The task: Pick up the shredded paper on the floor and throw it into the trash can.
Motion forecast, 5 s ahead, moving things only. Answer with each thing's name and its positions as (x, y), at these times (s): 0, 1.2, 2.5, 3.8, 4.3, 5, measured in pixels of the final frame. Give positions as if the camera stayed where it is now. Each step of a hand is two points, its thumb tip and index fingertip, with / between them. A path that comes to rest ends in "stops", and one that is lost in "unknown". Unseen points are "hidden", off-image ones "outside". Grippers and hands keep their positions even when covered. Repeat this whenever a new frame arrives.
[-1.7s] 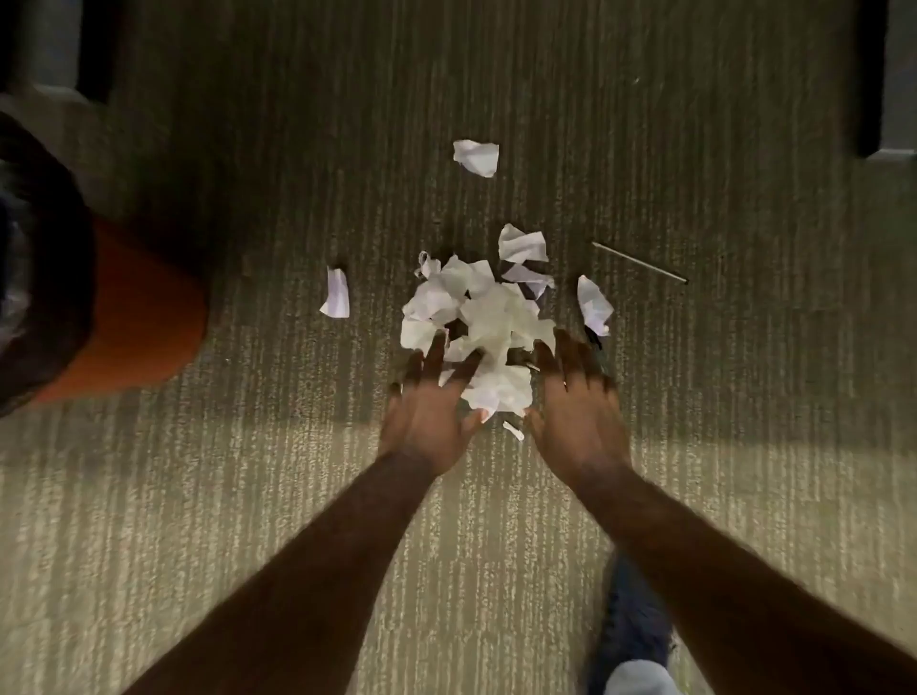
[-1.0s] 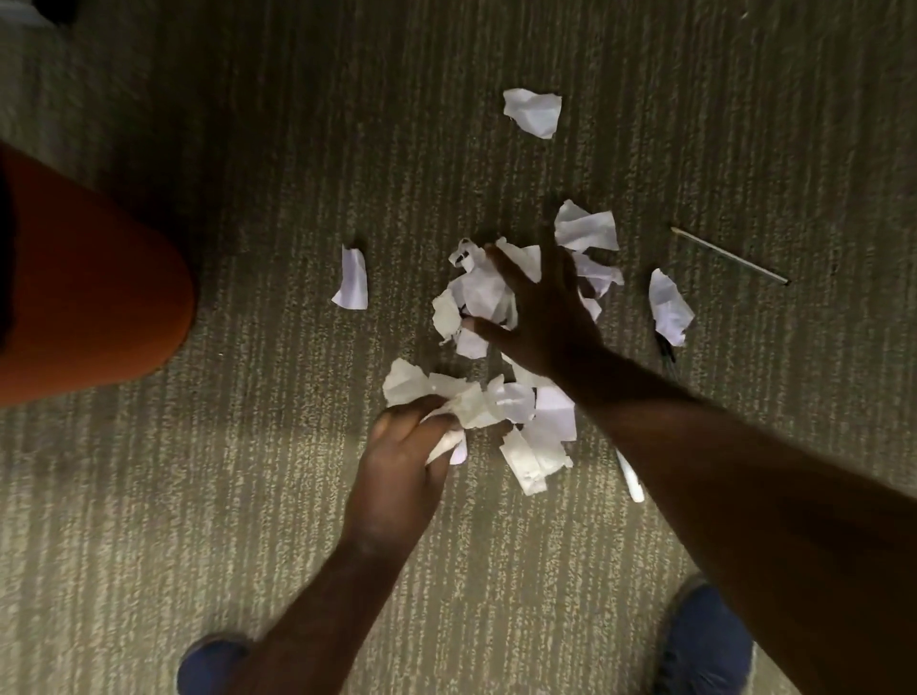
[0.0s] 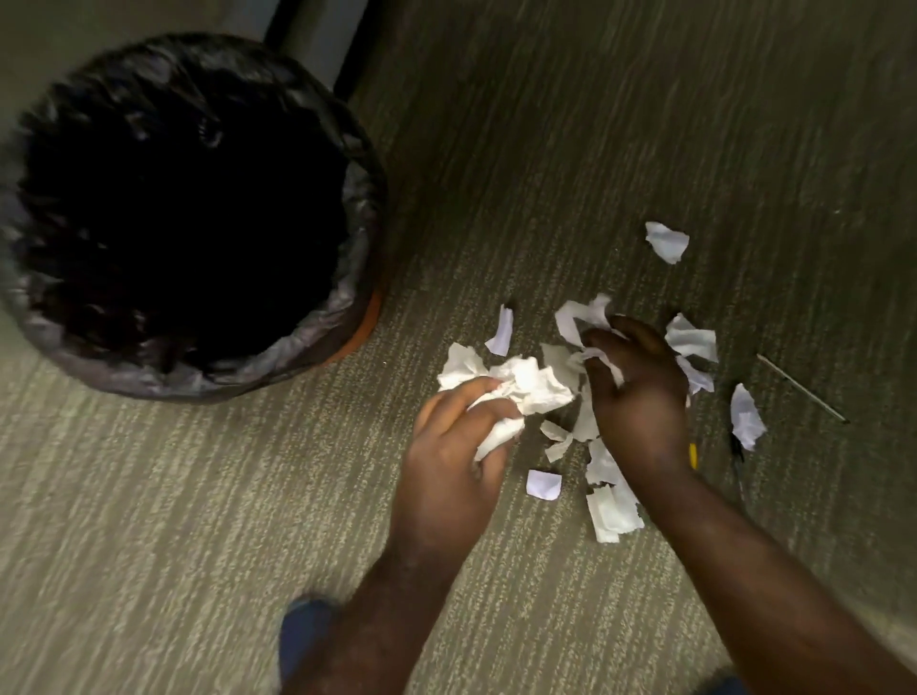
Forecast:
bunch of torn white paper: (504, 390) (265, 307) (265, 307) (265, 307) (265, 307) hidden
bunch of torn white paper: (585, 344) (259, 243) stops
handful of paper scraps: hidden hidden (592, 432) (550, 455) (506, 449) (164, 277)
handful of paper scraps: (692, 355) (692, 355) (692, 355) (673, 428) (608, 380) (222, 266)
left hand: (495, 437)/(508, 410) (415, 385)/(425, 363) (599, 436)/(620, 417) (553, 449)/(557, 434) (482, 462)/(498, 421) (105, 250)/(53, 179)
right hand: (593, 357)/(586, 327) (553, 409)/(536, 382) (687, 427)/(731, 390) (683, 460)/(675, 440) (617, 420)/(606, 394) (214, 246)/(195, 175)

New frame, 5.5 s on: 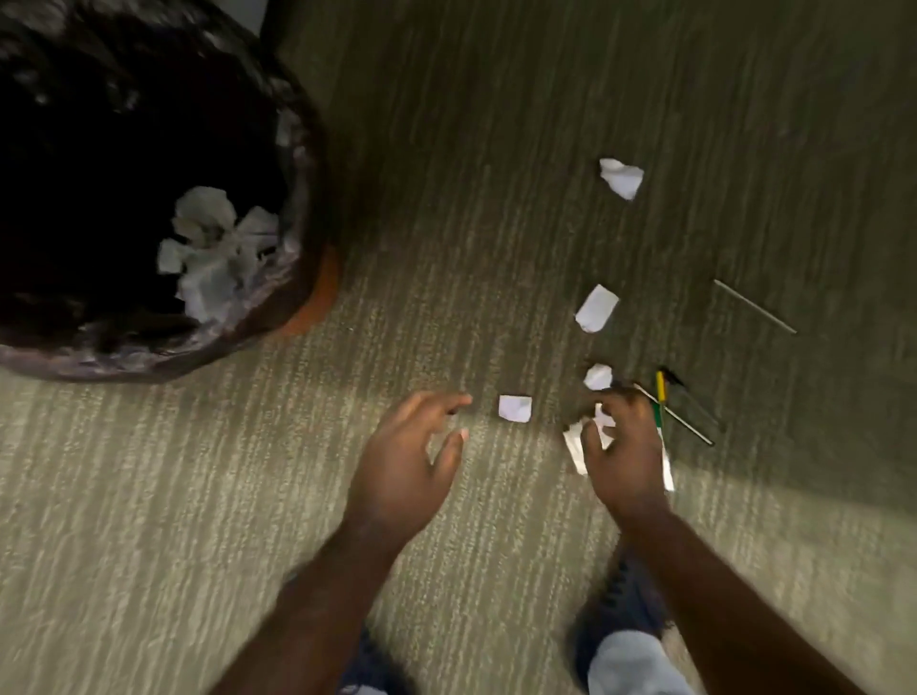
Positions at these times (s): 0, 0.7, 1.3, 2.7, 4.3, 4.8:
small wad of paper scraps: (514, 408) (533, 409) (610, 386) (594, 341) (641, 185) (580, 276)
crumpled white paper pieces: (585, 441) (587, 435) (610, 447) (596, 459) (617, 379) (629, 319)
left hand: (459, 428)/(469, 397) (521, 412)/(529, 397) (605, 385)/(606, 383) (592, 339)/(592, 334) (635, 194)/(637, 195) (563, 284)/(578, 282)
right hand: (589, 420)/(588, 397) (602, 429)/(609, 415) (639, 448)/(634, 438) (620, 458)/(624, 442) (665, 358)/(661, 352) (679, 320)/(677, 311)

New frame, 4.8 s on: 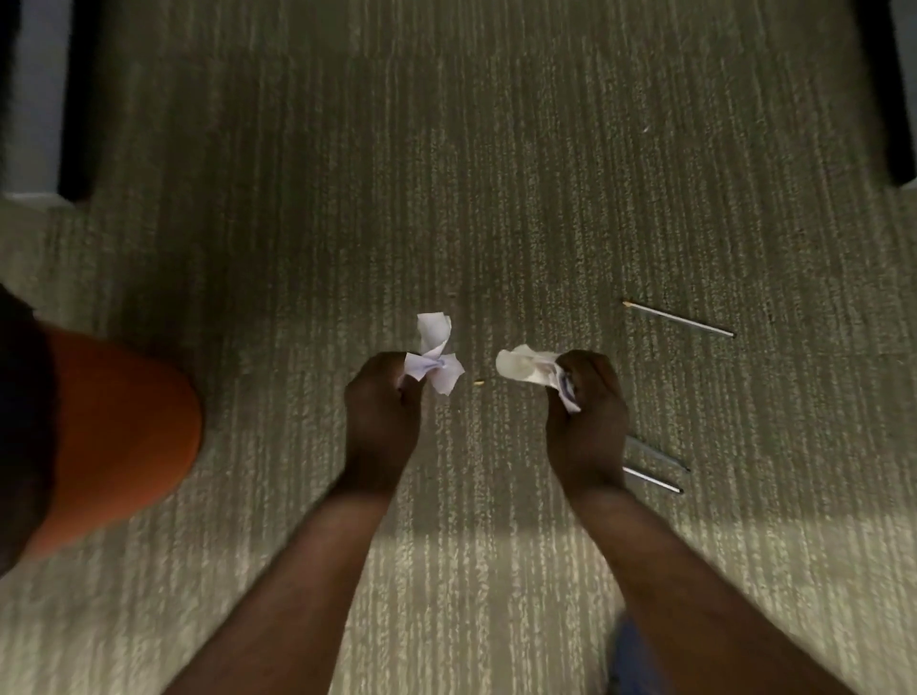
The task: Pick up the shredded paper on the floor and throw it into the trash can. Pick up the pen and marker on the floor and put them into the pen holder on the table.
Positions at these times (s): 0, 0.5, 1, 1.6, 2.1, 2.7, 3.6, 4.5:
small wad of paper scraps: (433, 358) (60, 454) outside hidden hidden hidden hidden hidden
crumpled white paper pieces: (536, 370) (365, 331) (13, 397) (31, 438) (31, 438) (31, 438) hidden hidden
green-capped marker: (607, 503) (607, 503) (607, 503) (607, 503) (607, 503) (607, 503) (602, 500) (723, 516)
yellow and black pens: (658, 453) (658, 453) (658, 453) (658, 453) (658, 453) (658, 453) (658, 453) (639, 471)
left hand: (419, 371)/(432, 366) (33, 503)/(18, 496) outside (71, 669)/outside outside (257, 602)/(236, 537) (550, 532)/(546, 481) (618, 473)/(612, 466)
right hand: (564, 377)/(556, 369) (215, 390)/(191, 341) outside (0, 534)/outside outside (362, 534)/(329, 485) (621, 535)/(628, 532) (718, 523)/(716, 523)

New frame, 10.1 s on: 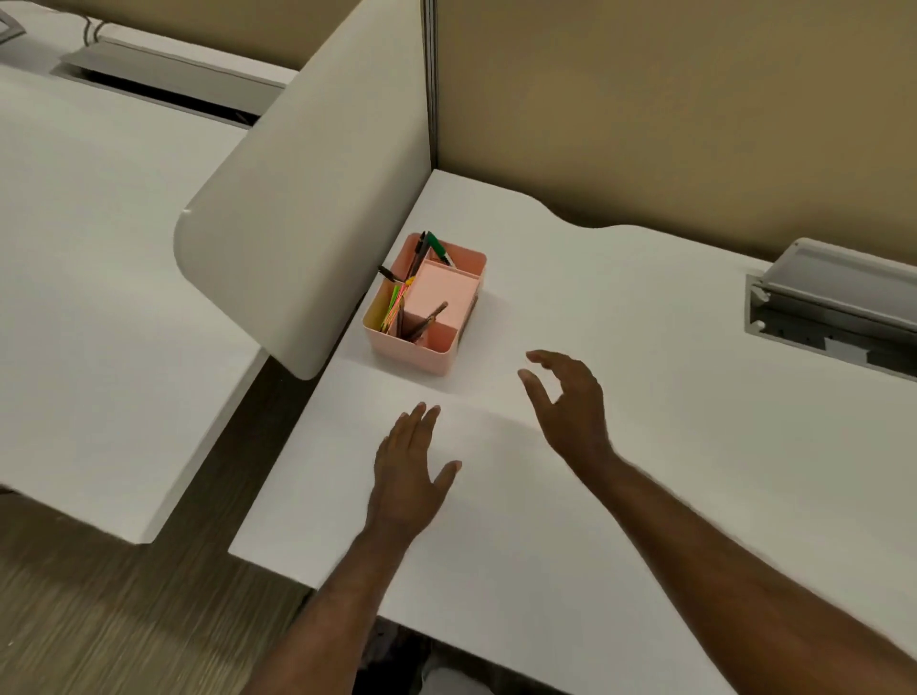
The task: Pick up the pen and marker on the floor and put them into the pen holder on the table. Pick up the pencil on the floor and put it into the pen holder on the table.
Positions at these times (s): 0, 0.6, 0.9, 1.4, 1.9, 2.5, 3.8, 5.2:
striped pencil: hidden hidden hidden outside outside outside outside (543, 627)
striped pencil: (649, 667) (649, 667) (649, 667) (649, 667) (649, 667) (649, 667) outside (633, 568)
left hand: (460, 462)/(431, 409) outside outside outside outside outside outside (543, 606)/(538, 586)
right hand: (527, 384)/(532, 367) outside outside outside outside outside outside (625, 555)/(632, 553)

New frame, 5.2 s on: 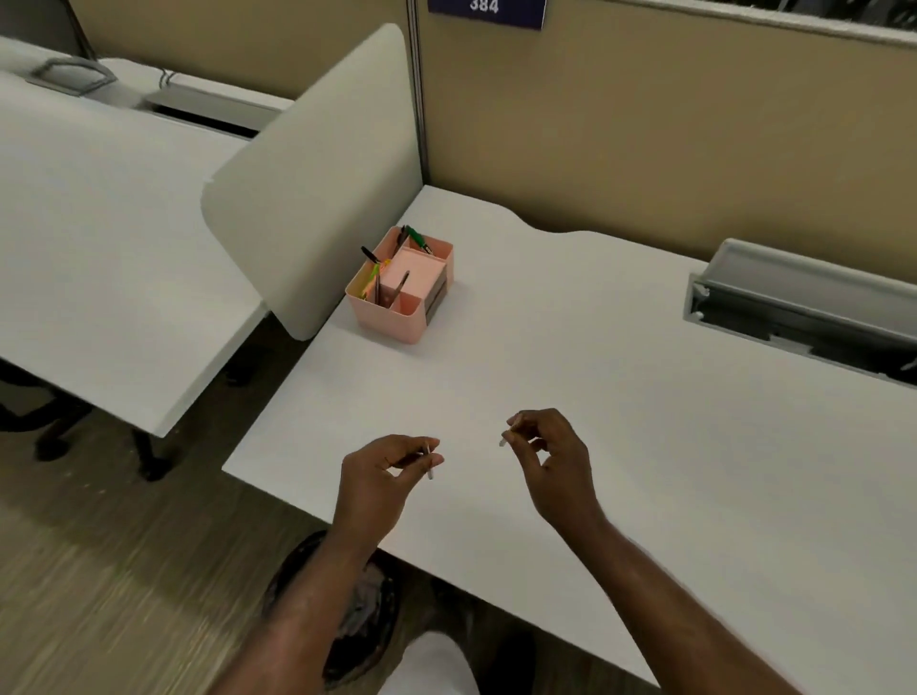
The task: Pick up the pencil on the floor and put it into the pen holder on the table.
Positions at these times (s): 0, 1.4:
striped pencil: (430, 460) (362, 248)
left hand: (437, 456)/(434, 440) (366, 265)/(363, 253)
right hand: (506, 427)/(507, 421) (472, 427)/(470, 395)

